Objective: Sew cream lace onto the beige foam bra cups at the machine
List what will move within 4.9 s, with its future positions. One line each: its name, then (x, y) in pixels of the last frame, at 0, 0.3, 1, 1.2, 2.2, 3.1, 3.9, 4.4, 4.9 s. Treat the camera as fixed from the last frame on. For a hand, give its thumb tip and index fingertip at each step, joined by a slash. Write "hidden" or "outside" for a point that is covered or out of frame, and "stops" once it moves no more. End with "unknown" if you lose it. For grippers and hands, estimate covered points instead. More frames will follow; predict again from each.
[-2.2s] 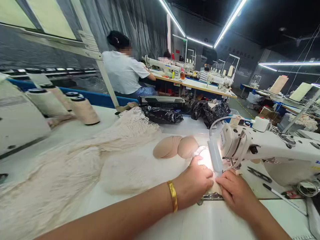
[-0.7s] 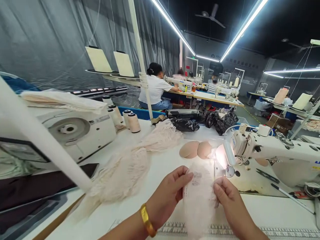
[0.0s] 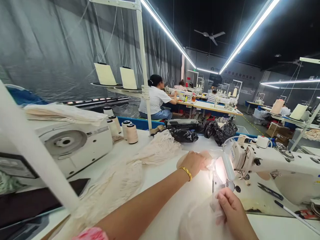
cream lace piece: (201, 219) (202, 224) outside (207, 223) (209, 189) (214, 189) (216, 180) stops
beige foam bra cup: (189, 159) (194, 157) outside (206, 227) (221, 199) (223, 196) (224, 187) stops
left hand: (202, 165)/(202, 167) (196, 157)/(198, 154) (218, 239)/(223, 181) (210, 217)/(211, 213) (214, 197)/(213, 205) (223, 198)/(223, 201) (224, 191)/(225, 191) (223, 191)/(223, 190) (220, 186)/(226, 190)
right hand: (219, 192)/(217, 204) (222, 190)/(219, 200) (224, 228)/(218, 207) (229, 217)/(221, 202) (234, 201)/(228, 207) (233, 201)/(225, 201) (235, 196)/(227, 195) (236, 196)/(228, 195) (235, 196)/(230, 200)

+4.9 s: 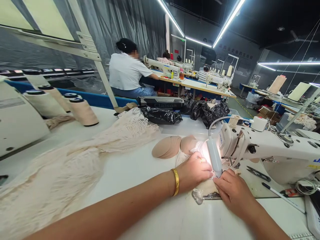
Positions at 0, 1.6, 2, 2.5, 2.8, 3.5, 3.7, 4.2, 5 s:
cream lace piece: (202, 165) (167, 216) (173, 210) (186, 206) (189, 202) (206, 220) (208, 215) (216, 212) (212, 210)
beige foam bra cup: (210, 172) (182, 237) (193, 221) (198, 216) (201, 213) (210, 205) (211, 197) (216, 194) (213, 187)
left hand: (205, 173)/(212, 177) (173, 228)/(189, 206) (171, 208)/(188, 195) (186, 203)/(198, 193) (196, 196)/(202, 192) (188, 225)/(192, 239) (187, 206)/(197, 218) (194, 207)/(207, 210) (188, 197)/(204, 203)
right hand: (221, 184)/(215, 188) (201, 235)/(201, 202) (205, 219)/(212, 185) (207, 215)/(214, 183) (210, 213)/(217, 181) (217, 189)/(211, 196) (223, 183)/(211, 188) (225, 183)/(215, 184) (227, 183)/(215, 181)

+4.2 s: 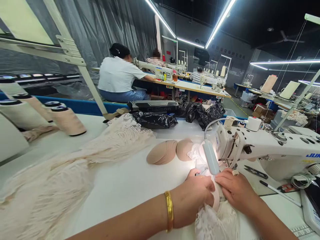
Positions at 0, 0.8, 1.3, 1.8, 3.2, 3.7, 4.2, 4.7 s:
cream lace piece: (216, 215) (212, 213) (209, 202) (210, 189) (206, 172) (209, 181) (208, 174) (207, 168)
beige foam bra cup: (215, 196) (212, 189) (210, 182) (206, 172) (203, 170) (204, 170) (204, 167) (204, 165)
left hand: (194, 212)/(208, 213) (187, 202)/(203, 207) (185, 196)/(194, 200) (189, 187)/(197, 189) (199, 215)/(199, 191) (191, 210)/(195, 197) (193, 182)/(202, 188) (193, 182)/(203, 186)
right hand: (224, 184)/(214, 187) (226, 184)/(214, 184) (225, 187)/(219, 196) (229, 177)/(223, 176) (228, 177)/(223, 182) (227, 183)/(226, 191) (222, 182)/(215, 178) (224, 180)/(217, 179)

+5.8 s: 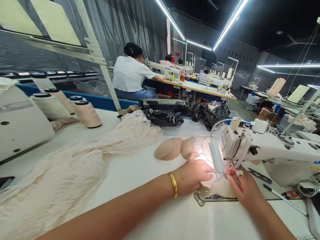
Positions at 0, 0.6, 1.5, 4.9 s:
cream lace piece: (210, 167) (209, 166) (210, 151) hidden
beige foam bra cup: (207, 164) (208, 165) (210, 151) hidden
left hand: (198, 180)/(209, 183) (209, 193)/(203, 196) (210, 152)/(212, 151) unknown
right hand: (230, 176)/(227, 174) (223, 192)/(218, 197) (222, 181)/(217, 178) unknown

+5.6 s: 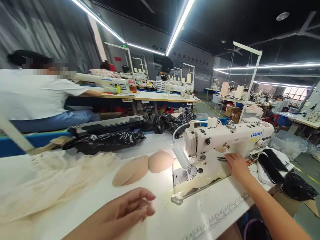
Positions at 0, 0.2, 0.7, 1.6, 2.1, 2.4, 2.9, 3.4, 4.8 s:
black thread snips: (223, 159) (221, 161) (178, 204) (226, 171) stops
small bundle of cream lace: hidden outside (159, 232) (103, 208) stops
cream lace piece: hidden hidden hidden (166, 213) (165, 223) (167, 230) (165, 235) (164, 224) outside
beige foam bra cup: (131, 171) (131, 171) (131, 171) (131, 171) (131, 171) (131, 171) (131, 171) (131, 175) outside
right hand: (229, 162)/(226, 159) (221, 163)/(218, 167) (184, 201)/(186, 211) (179, 210)/(178, 205) (180, 197)/(182, 205) (175, 221)/(171, 210) (184, 210)/(187, 201) (182, 192)/(185, 191) (177, 211)/(162, 213)

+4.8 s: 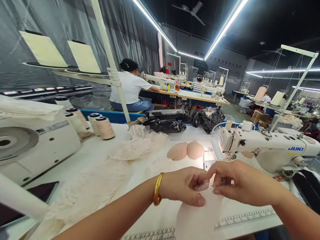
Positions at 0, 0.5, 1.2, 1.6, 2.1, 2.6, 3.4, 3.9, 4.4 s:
cream lace piece: (202, 207) (194, 166) (199, 173) (199, 173) (196, 167) (197, 165) (199, 169) (199, 191) (201, 189)
beige foam bra cup: (198, 215) (201, 175) (212, 176) (212, 176) (213, 172) (214, 170) (210, 174) (203, 197) (207, 193)
left hand: (208, 206)/(205, 197) (198, 187)/(193, 189) (207, 179)/(205, 184) (209, 180)/(208, 184) (211, 176)/(210, 180) (212, 172)/(211, 175) (206, 191)/(213, 187) (196, 175)/(197, 177) (203, 176)/(208, 179)
right hand: (216, 190)/(206, 186) (213, 180)/(205, 183) (225, 179)/(215, 183) (225, 179)/(216, 183) (222, 177)/(215, 178) (223, 174)/(216, 173) (213, 173)/(213, 167) (210, 202)/(212, 180) (214, 197)/(219, 176)

